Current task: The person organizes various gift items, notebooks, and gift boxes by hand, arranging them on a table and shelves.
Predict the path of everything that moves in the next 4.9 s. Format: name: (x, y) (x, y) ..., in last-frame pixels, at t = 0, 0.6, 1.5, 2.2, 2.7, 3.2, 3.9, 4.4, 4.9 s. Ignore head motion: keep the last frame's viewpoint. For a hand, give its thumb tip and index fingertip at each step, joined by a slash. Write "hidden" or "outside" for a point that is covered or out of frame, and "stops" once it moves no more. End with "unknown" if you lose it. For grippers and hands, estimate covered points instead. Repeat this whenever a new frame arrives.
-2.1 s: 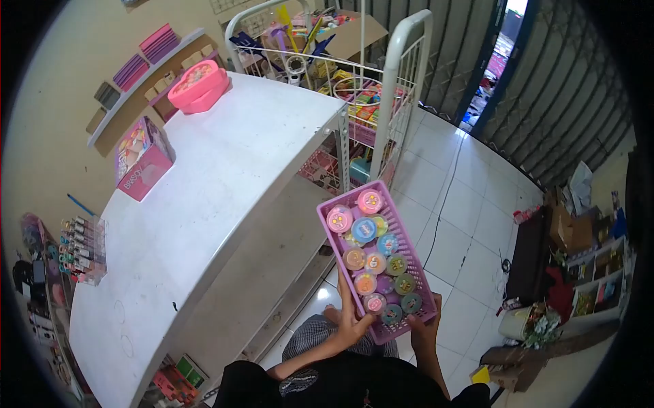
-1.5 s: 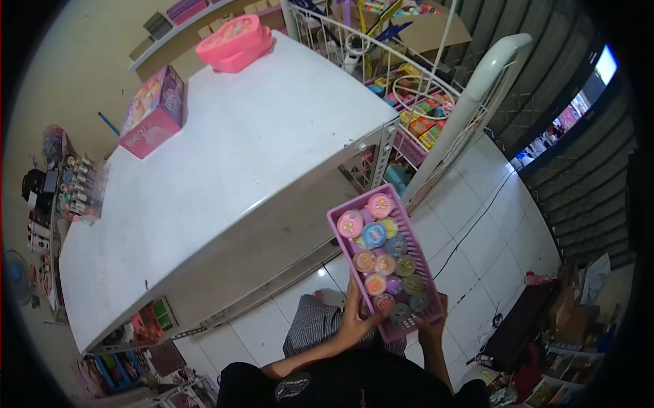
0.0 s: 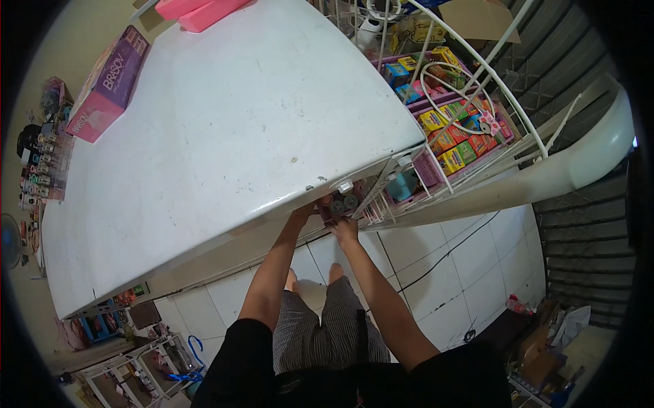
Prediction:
purple basket of small jars: (339, 204) (320, 192) stops
pink heart-shaped box: (186, 4) (186, 4) (186, 4) (186, 4) outside outside (227, 391) (294, 299) (291, 233)
pink heart-shaped box: (209, 14) (209, 14) (209, 14) (209, 14) (220, 16) (135, 64) (241, 394) (242, 273) (276, 187)
left hand: (326, 198)/(313, 179) (288, 316)/(272, 289) (110, 376)/(97, 361) (81, 61)/(107, 56) outside/(180, 3) (80, 31)/(96, 19) (184, 385)/(178, 356) (229, 289)/(210, 268) (261, 187)/(244, 179)
right hand: (332, 214)/(335, 212) (263, 282)/(247, 287) unknown

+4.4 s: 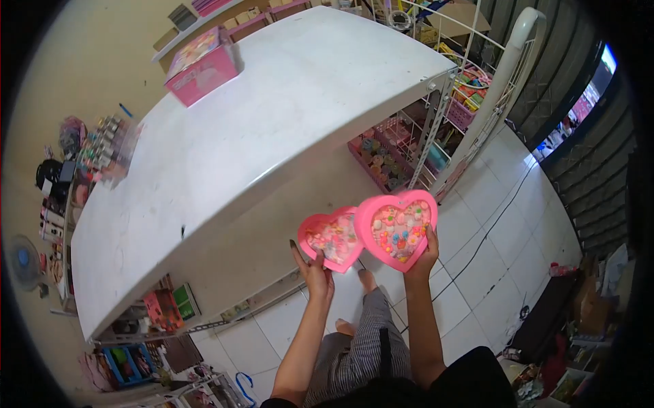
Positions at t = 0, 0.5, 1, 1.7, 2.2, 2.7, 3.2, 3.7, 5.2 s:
pink heart-shaped box: (398, 227) (360, 212) (360, 197) (364, 205) (358, 200) stops
pink heart-shaped box: (331, 239) (335, 181) (346, 181) (342, 175) stops
left hand: (323, 252)/(297, 240) (324, 179)/(304, 178) (340, 176)/(324, 170) (343, 213)/(335, 209) (276, 370)/(252, 359) (186, 407)/(181, 406) (162, 380)/(149, 378) (110, 343)/(110, 348) (156, 170)/(157, 172)
right hand: (429, 229)/(424, 216) (378, 209)/(382, 205) (374, 194)/(379, 192) (371, 214)/(373, 211) (234, 352)/(237, 368) (193, 398)/(203, 403) (111, 362)/(118, 370) (105, 306)/(108, 312) (131, 159)/(136, 158)

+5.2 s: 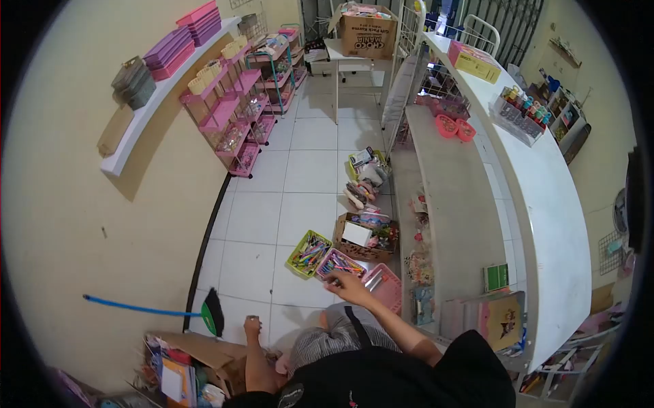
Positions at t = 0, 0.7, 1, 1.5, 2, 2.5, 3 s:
left hand: (260, 320)/(261, 321) (200, 224)/(199, 221) (204, 196)/(204, 194) (241, 138)/(243, 137) (274, 62)/(278, 60) (289, 35)/(290, 34) (293, 28)/(293, 28)
right hand: (327, 287)/(328, 279) (139, 224)/(140, 227) (85, 190)/(91, 201) (118, 106)/(120, 108) (209, 23)/(208, 25) (253, 19)/(251, 19) (294, 22)/(294, 22)

